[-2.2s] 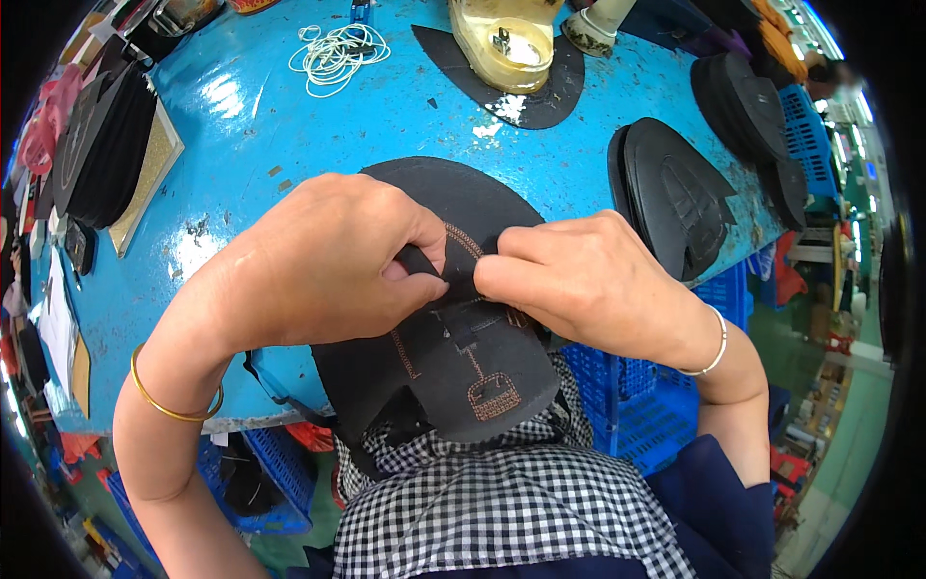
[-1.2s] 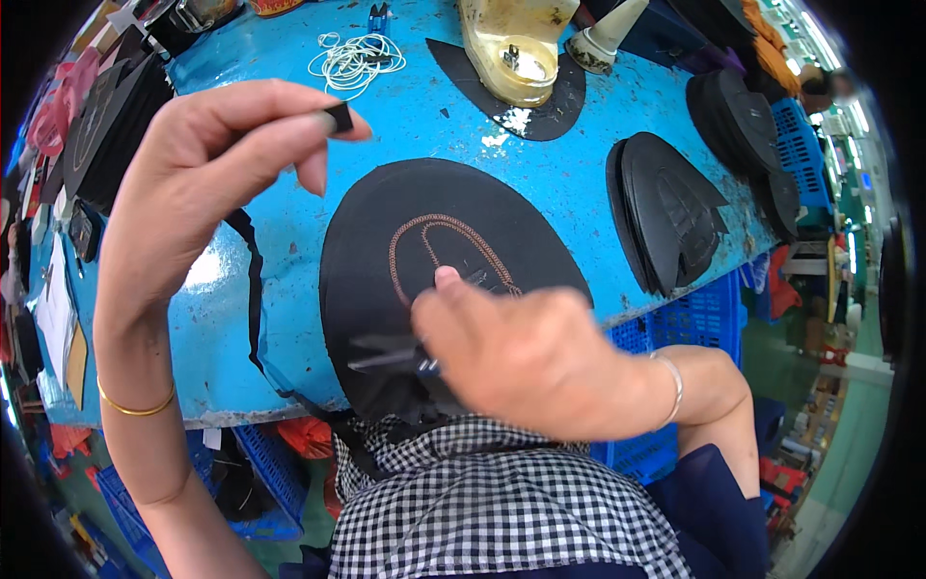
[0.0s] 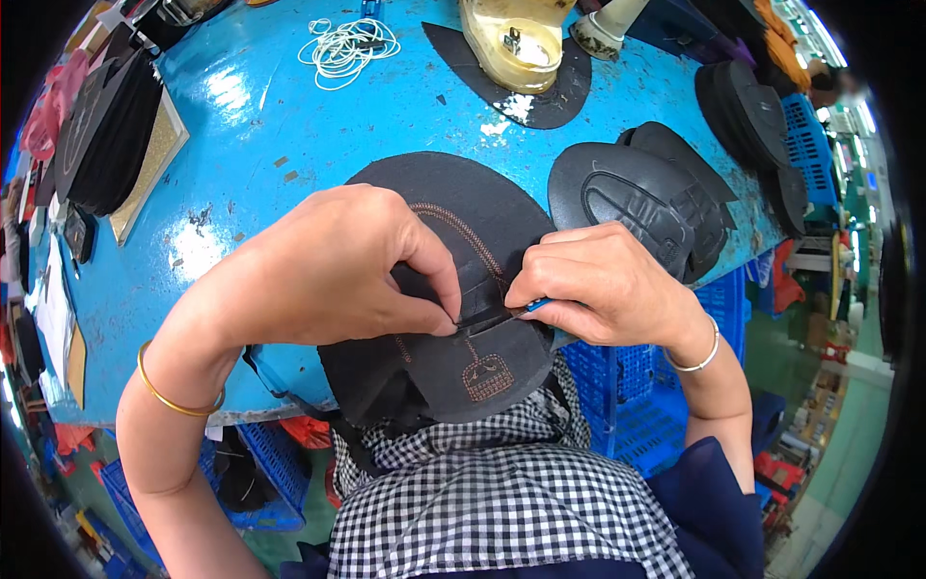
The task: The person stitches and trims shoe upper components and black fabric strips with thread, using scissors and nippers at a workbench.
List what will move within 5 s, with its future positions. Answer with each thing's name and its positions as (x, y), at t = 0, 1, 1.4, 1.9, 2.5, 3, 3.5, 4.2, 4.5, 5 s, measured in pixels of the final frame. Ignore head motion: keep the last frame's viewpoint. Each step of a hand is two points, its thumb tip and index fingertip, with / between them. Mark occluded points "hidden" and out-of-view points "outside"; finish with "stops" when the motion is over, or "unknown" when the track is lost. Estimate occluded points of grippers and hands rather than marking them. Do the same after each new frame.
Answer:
blue-handled thread snips: (518, 311) (481, 284) (475, 261) (380, 359) (726, 211) (557, 303) (490, 299) (449, 306) (352, 364) (742, 211)
long black fabric strip: (417, 287) (411, 239) (403, 232) (229, 298) (385, 272) (424, 279) (411, 244) (299, 294) (246, 287) (412, 264)
black shoe upper with orange stitching: (460, 282) (440, 286) (434, 293) (426, 276) (648, 214) (616, 204) (616, 204) (616, 204) (616, 204) hidden
black shoe upper with orange stitching: hidden hidden hidden hidden (450, 293) (460, 288) (448, 285) (428, 279) (433, 266) (641, 221)
left hand: (430, 326)/(435, 308) (408, 262)/(398, 251) (401, 266)/(396, 247) (346, 140)/(355, 141) (408, 315)/(400, 297) (420, 280)/(407, 257) (409, 267)/(402, 255) (374, 215)/(371, 209) (293, 120)/(314, 120) (431, 308)/(426, 293)
right hand: (525, 313)/(526, 298) (503, 287)/(499, 270) (470, 282)/(499, 243) (428, 343)/(432, 307) (729, 217)/(711, 202) (561, 305)/(556, 287) (510, 288)/(504, 276) (460, 309)/(475, 277) (418, 342)/(422, 311) (730, 217)/(714, 201)

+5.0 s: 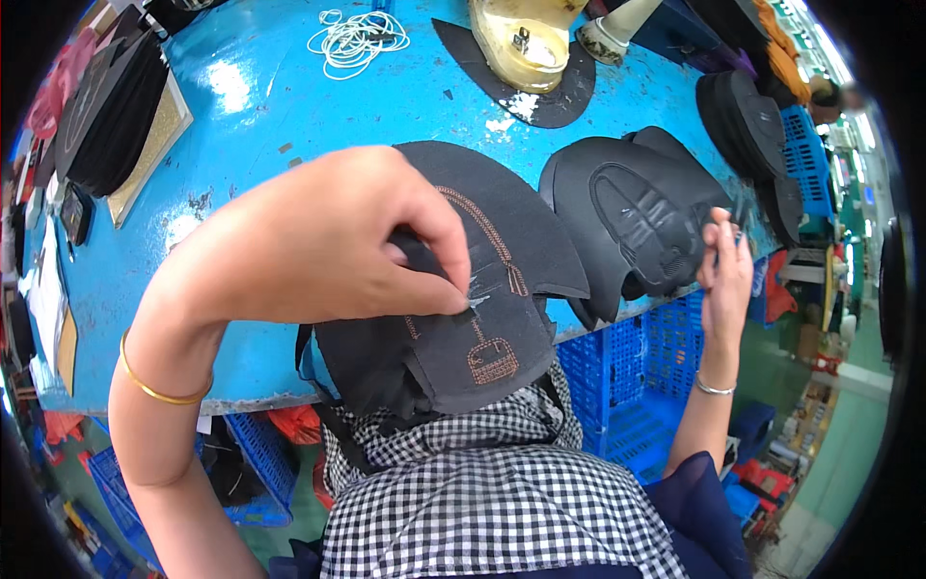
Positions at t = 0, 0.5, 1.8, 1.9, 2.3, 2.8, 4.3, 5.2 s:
blue-handled thread snips: (739, 217) (516, 300) (357, 309) (352, 304) (642, 218) (573, 127) (716, 222) (519, 326)
long black fabric strip: (417, 253) (431, 249) (294, 269) (318, 306) (500, 382) (570, 406) (211, 321) (434, 304)
black shoe upper with orange stitching: (639, 224) (624, 218) (624, 218) (624, 218) (613, 233) (601, 228) hidden hidden
black shoe upper with orange stitching: (470, 282) (473, 278) (459, 243) (460, 234) (460, 280) (460, 280) (614, 225) (607, 184)
black shoe upper with dark stitching: hidden hidden hidden hidden hidden hidden (438, 286) (478, 278)
left hand: (436, 295)/(431, 280) (440, 262)/(431, 234) (296, 79)/(294, 93) (302, 163)/(283, 172) (579, 470)/(591, 453) (566, 352)/(567, 351) (158, 270)/(143, 276) (426, 318)/(421, 299)
right hand: (727, 222)/(711, 206) (536, 303)/(540, 287) (416, 322)/(419, 287) (422, 314)/(413, 269) (642, 215)/(633, 207) (596, 148)/(591, 129) (705, 225)/(694, 224) (533, 320)/(532, 303)

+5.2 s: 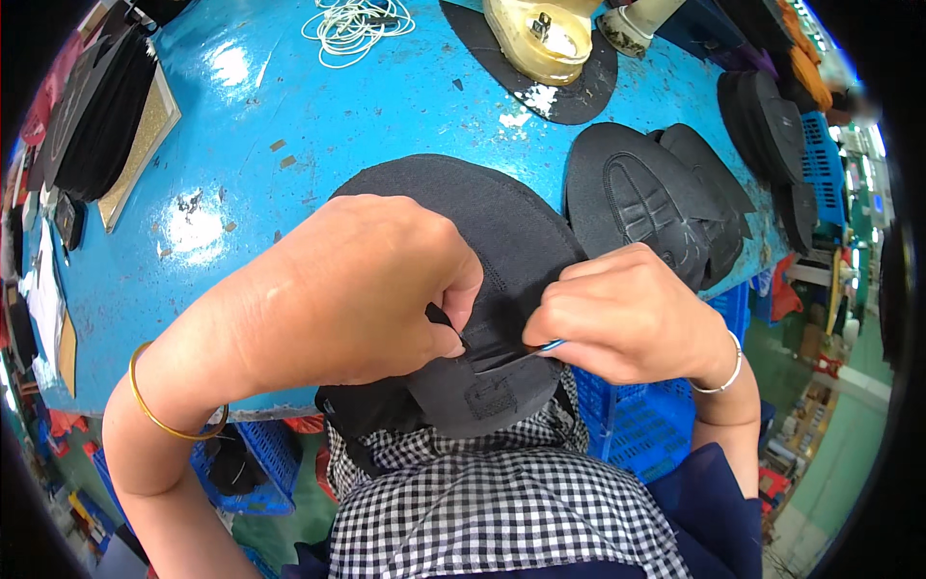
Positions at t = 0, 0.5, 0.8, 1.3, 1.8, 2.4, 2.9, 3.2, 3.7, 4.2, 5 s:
blue-handled thread snips: (532, 352) (496, 338) (465, 301) (502, 264) (429, 350) (721, 208) (508, 322) (504, 267) (409, 355) (452, 344) (506, 328)
long black fabric strip: (440, 318) (423, 277) (406, 250) (370, 211) (236, 322) (422, 284) (394, 249) (391, 247) (289, 303) (262, 318) (408, 276)
black shoe upper with dark stitching: (489, 297) (468, 297) (453, 301) (437, 312) (415, 296) (644, 212) (649, 201) (649, 201) (649, 201) (649, 201) hidden
black shoe upper with orange stitching: hidden hidden hidden hidden hidden (467, 303) (450, 304) (444, 304) (439, 278) (522, 233) (641, 236)
left hand: (431, 340)/(426, 319) (422, 300)/(409, 267) (401, 282)/(403, 258) (382, 255)/(380, 242) (283, 127)/(294, 130) (440, 325)/(437, 310) (410, 283)/(395, 264) (402, 280)/(392, 263) (359, 216)/(347, 215) (280, 147)/(264, 150) (414, 298)/(404, 270)
right hand: (547, 344)/(548, 329) (528, 322)/(536, 312) (507, 291)/(506, 272) (485, 297)/(503, 259) (458, 325)/(464, 300) (704, 231)/(699, 204) (524, 324)/(529, 302) (498, 285)/(521, 246) (464, 339)/(478, 307) (555, 268)/(558, 232) (528, 322)/(533, 308)

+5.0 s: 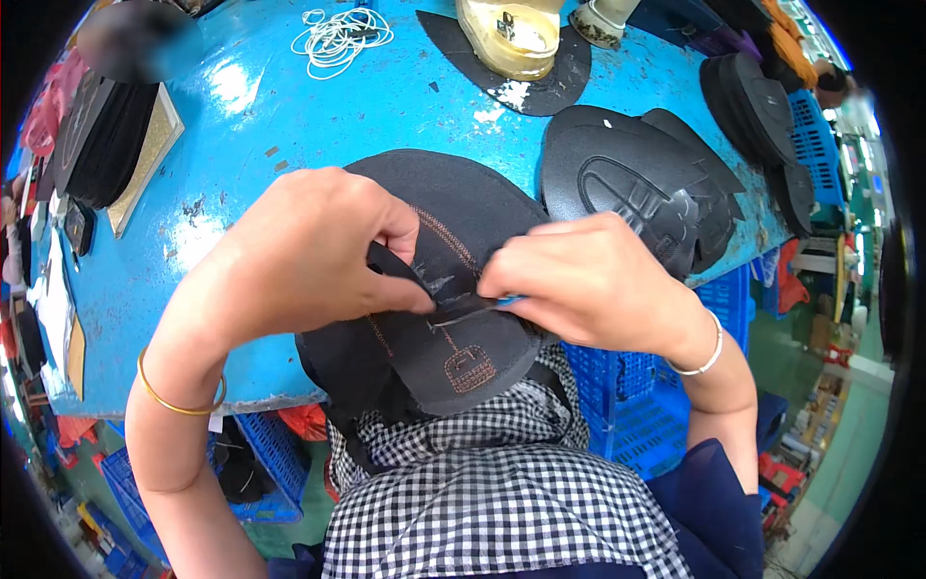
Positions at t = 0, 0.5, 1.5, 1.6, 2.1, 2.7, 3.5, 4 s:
blue-handled thread snips: (485, 308) (443, 273) (370, 343) (371, 356) (433, 332) (509, 301) (456, 247) (354, 342)
long black fabric strip: (394, 265) (381, 241) (250, 293) (244, 292) (271, 341) (409, 273) (379, 243) (247, 312)
black shoe upper with orange stitching: (437, 282) (425, 285) (403, 279) (407, 278) (628, 166) (616, 186) stops
black shoe upper with orange stitching: hidden hidden hidden hidden (413, 303) (442, 282) (418, 295) (437, 256)
left hand: (395, 282)/(386, 256) (386, 263)/(383, 248) (313, 187)/(301, 184) (299, 168)/(291, 165) (367, 274)/(350, 256) (414, 289)/(399, 267) (378, 264)/(371, 250) (146, 149)/(167, 140)
right hand: (507, 302)/(508, 287) (471, 268)/(469, 239) (436, 330)/(423, 289) (433, 337)/(417, 292) (692, 202)/(677, 166) (532, 292)/(531, 274) (447, 271)/(470, 228) (407, 333)/(410, 298)

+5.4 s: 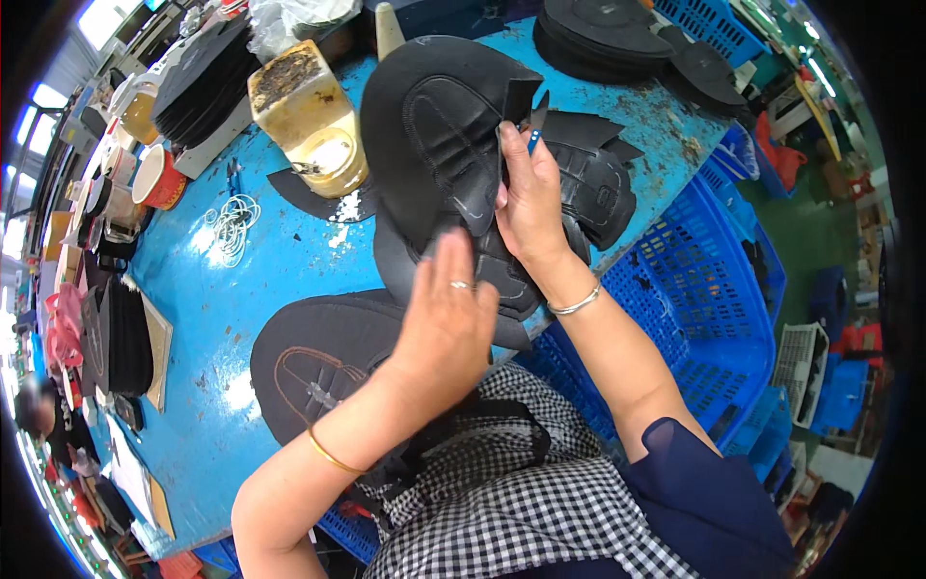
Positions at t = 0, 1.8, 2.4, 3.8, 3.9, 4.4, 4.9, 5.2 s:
blue-handled thread snips: (537, 127) (482, 200) (384, 342) (331, 432) (332, 444) (364, 396) (403, 336) (376, 377)
long black fabric strip: hidden (166, 505) (326, 389) (250, 442) (233, 446) (272, 390) (324, 377) (303, 368)
black shoe upper with orange stitching: (446, 142) (454, 196) stops
black shoe upper with orange stitching: (326, 379) (326, 379) (335, 381) (299, 391) (306, 389) (494, 211) (338, 276) (338, 276)
black shoe upper with orange stitching: hidden hidden hidden hidden hidden (310, 392) (352, 376) (344, 380)
left hand: (478, 314)/(474, 294) (174, 465)/(171, 463) (338, 404)/(337, 395) (256, 371)/(256, 369) (216, 357)/(225, 349) (296, 402)/(292, 398) (329, 382)/(320, 374) (316, 383)/(306, 374)
right hand: (511, 122)/(501, 142) (486, 217)/(469, 206) (383, 348)/(380, 336) (356, 414)/(336, 395) (357, 422)/(343, 403) (570, 173)/(553, 156) (410, 334)/(388, 320) (386, 365)/(367, 356)

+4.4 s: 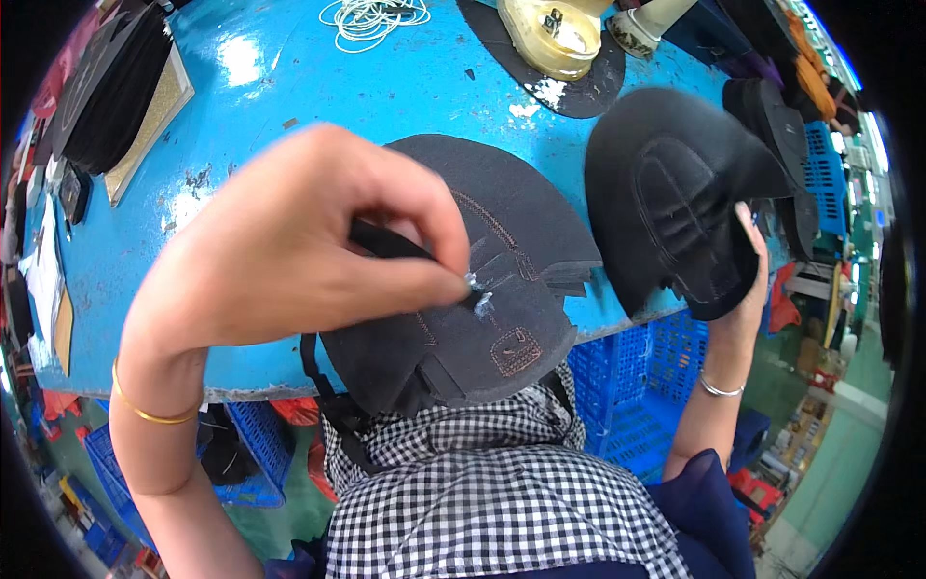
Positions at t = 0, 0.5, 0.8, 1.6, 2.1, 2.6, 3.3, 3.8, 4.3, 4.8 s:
blue-handled thread snips: (496, 309) (584, 263) (523, 292) (451, 309) (403, 340) (762, 234) (535, 244) (476, 304) (483, 262) (494, 252)
long black fabric strip: (391, 243) (434, 256) (407, 228) (341, 176) (238, 299) (414, 276) (420, 283) (407, 255) (400, 232) (370, 195)
black shoe upper with orange stitching: (677, 203) (597, 159) stops
black shoe upper with orange stitching: (475, 278) (477, 273) (464, 273) (441, 271) (464, 247) (666, 230) (665, 204) stops
left hand: (431, 282)/(426, 273) (439, 267)/(432, 249) (419, 258)/(405, 239) (375, 203)/(365, 204) (215, 126)/(256, 124) (438, 313)/(436, 294) (437, 319)/(444, 302) (410, 278)/(402, 253) (396, 247)/(392, 234) (387, 227)/(381, 218)
right hand: (743, 224)/(730, 198) (584, 265)/(583, 238) (535, 283)/(534, 263) (477, 325)/(495, 290) (457, 315)/(465, 294) (754, 242)/(744, 226) (527, 259)/(528, 249) (512, 293)/(509, 280) (495, 265)/(499, 238) (485, 281)/(498, 241)

